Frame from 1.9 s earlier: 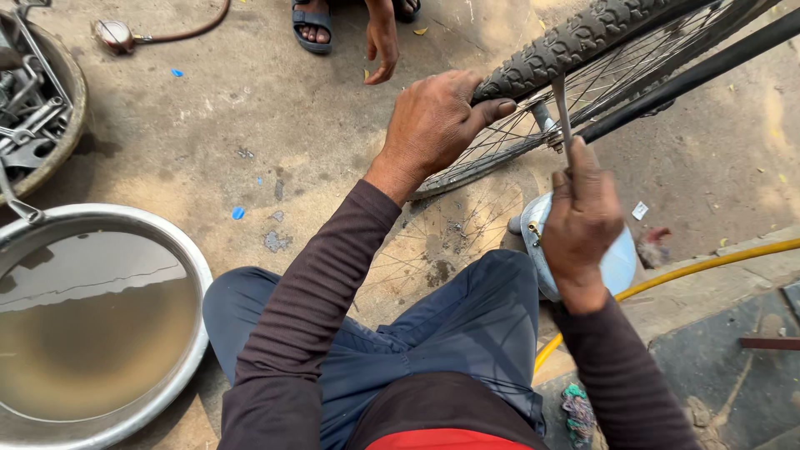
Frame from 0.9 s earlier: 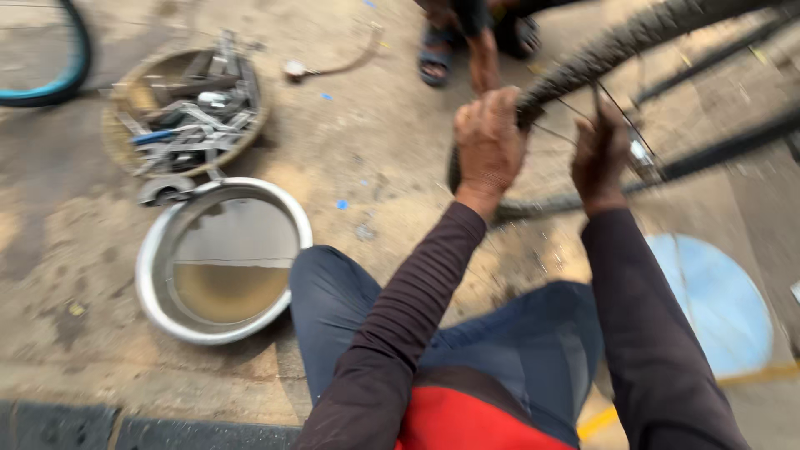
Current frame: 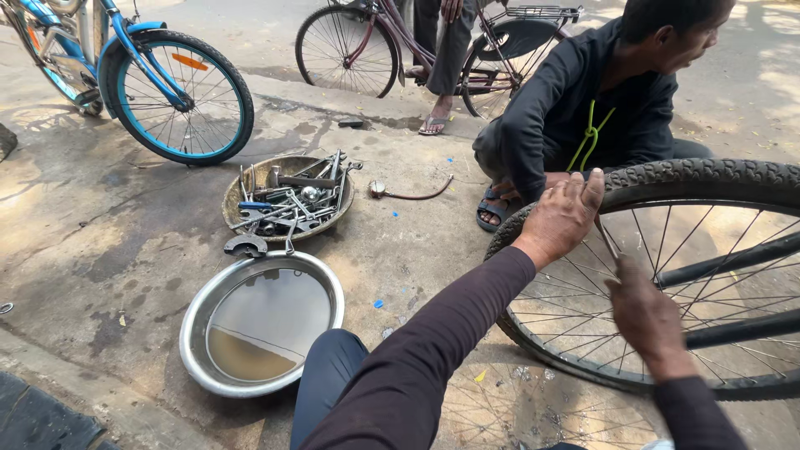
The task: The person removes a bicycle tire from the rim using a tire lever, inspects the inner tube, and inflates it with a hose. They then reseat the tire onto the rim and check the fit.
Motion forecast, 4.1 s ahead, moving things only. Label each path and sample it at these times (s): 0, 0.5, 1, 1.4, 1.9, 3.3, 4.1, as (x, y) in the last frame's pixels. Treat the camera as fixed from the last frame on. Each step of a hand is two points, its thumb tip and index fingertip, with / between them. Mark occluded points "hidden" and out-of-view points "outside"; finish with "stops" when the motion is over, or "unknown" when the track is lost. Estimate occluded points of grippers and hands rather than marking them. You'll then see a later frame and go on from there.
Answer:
red-handled screwdriver: (615, 256) (535, 343) (484, 398) (446, 447) (464, 430) stops
black bicycle's front wheel with knobby tire: (662, 281) (648, 276) (660, 288) (665, 291) (671, 295) (694, 300) (680, 293)
left hand: (591, 204)/(598, 167) (593, 201)/(600, 166) (577, 210)/(581, 182) (573, 222)/(568, 207) (602, 262)/(589, 263) (597, 262)/(575, 255) (595, 261)/(573, 245)
right hand: (612, 281)/(619, 258) (673, 298)/(657, 260) (478, 429)/(480, 414) outside (493, 396)/(493, 389) (677, 301)/(604, 270) (673, 300)/(608, 274)

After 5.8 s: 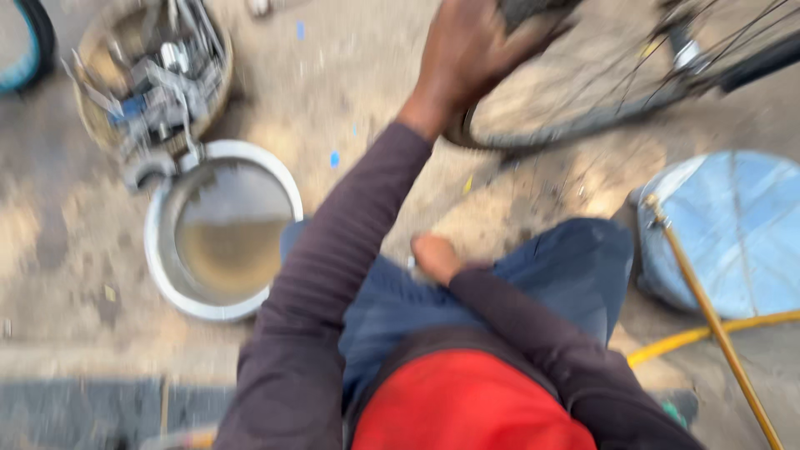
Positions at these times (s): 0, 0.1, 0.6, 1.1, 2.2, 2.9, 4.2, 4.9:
black bicycle's front wheel with knobby tire: hidden (660, 33) (713, 6) outside outside outside outside outside
right hand: (417, 250)/(418, 246) (421, 239)/(420, 233) (607, 8)/(609, 1) (599, 13)/(600, 7) (617, 7)/outside outside outside outside

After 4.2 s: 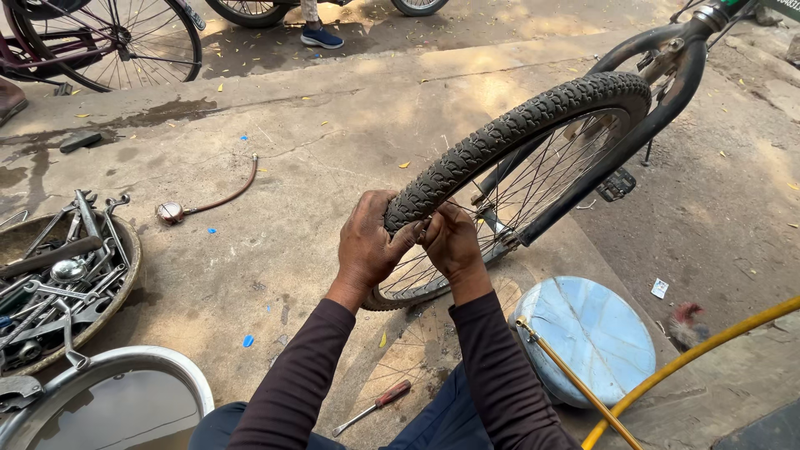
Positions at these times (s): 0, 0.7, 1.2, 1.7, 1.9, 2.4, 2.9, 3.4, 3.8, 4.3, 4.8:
black bicycle's front wheel with knobby tire: (506, 194) (502, 191) (506, 193) (504, 198) (471, 230) (399, 298) (496, 201) (487, 215) stops
yellow air hose with brass nozzle: (588, 394) (588, 394) (588, 394) (588, 394) (588, 394) (599, 422) (638, 417) (512, 366) (494, 342) stops
right hand: (440, 203)/(422, 199) (439, 203)/(422, 197) (449, 240)/(442, 237) (396, 412)/(394, 388) (394, 397)/(396, 378) (569, 402)/(591, 394) (617, 384)/(626, 392) (500, 325)/(475, 338) (469, 309)/(442, 323) (467, 309)/(439, 322) (465, 314)/(437, 328)

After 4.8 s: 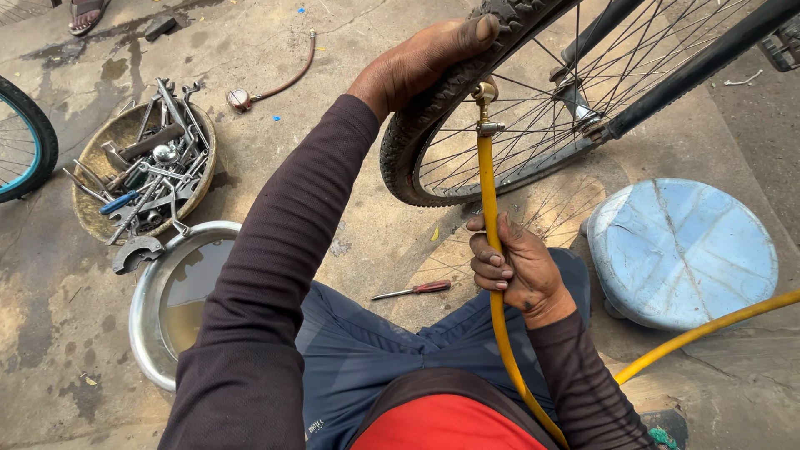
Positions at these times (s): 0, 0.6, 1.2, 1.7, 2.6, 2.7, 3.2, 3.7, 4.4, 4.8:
black bicycle's front wheel with knobby tire: (556, 87) (561, 80) (592, 54) (592, 56) (550, 91) (549, 91) (558, 86) (548, 71) (548, 74) (551, 90)
yellow air hose with brass nozzle: (494, 254) (483, 256) (488, 255) (478, 263) (453, 268) (454, 269) (459, 269) (444, 274) (439, 277) (449, 281)
left hand: (481, 38)/(491, 49) (482, 28)/(497, 51) (492, 6)/(501, 51) (494, 3)/(503, 52) (497, 20)/(506, 34) (496, 20)/(504, 35) (498, 24)/(510, 38) (514, 17)/(541, 25) (530, 4)/(554, 7) (509, 25)/(521, 44)

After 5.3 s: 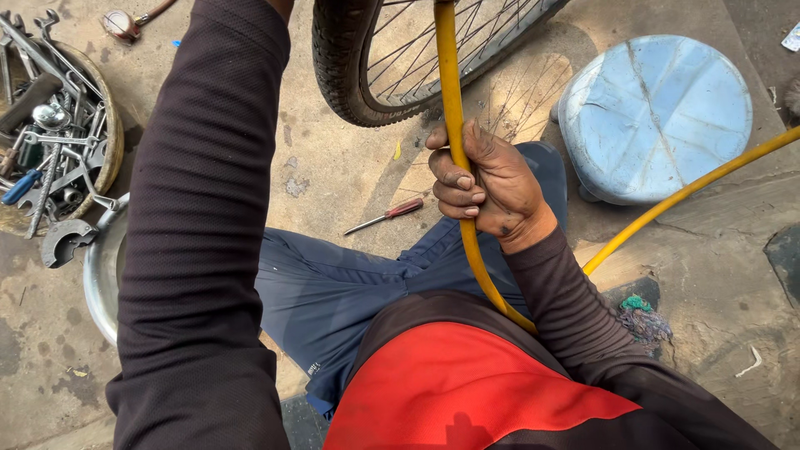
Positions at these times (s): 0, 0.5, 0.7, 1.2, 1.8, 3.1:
black bicycle's front wheel with knobby tire: outside (480, 4) outside outside outside outside
yellow air hose with brass nozzle: (461, 175) (464, 171) (464, 167) (464, 167) (464, 168) (466, 159)
right hand: (480, 120)/(438, 146) (481, 119)/(441, 142) (480, 118)/(441, 137) (481, 116)/(440, 136) (482, 113)/(442, 134) (481, 102)/(441, 127)

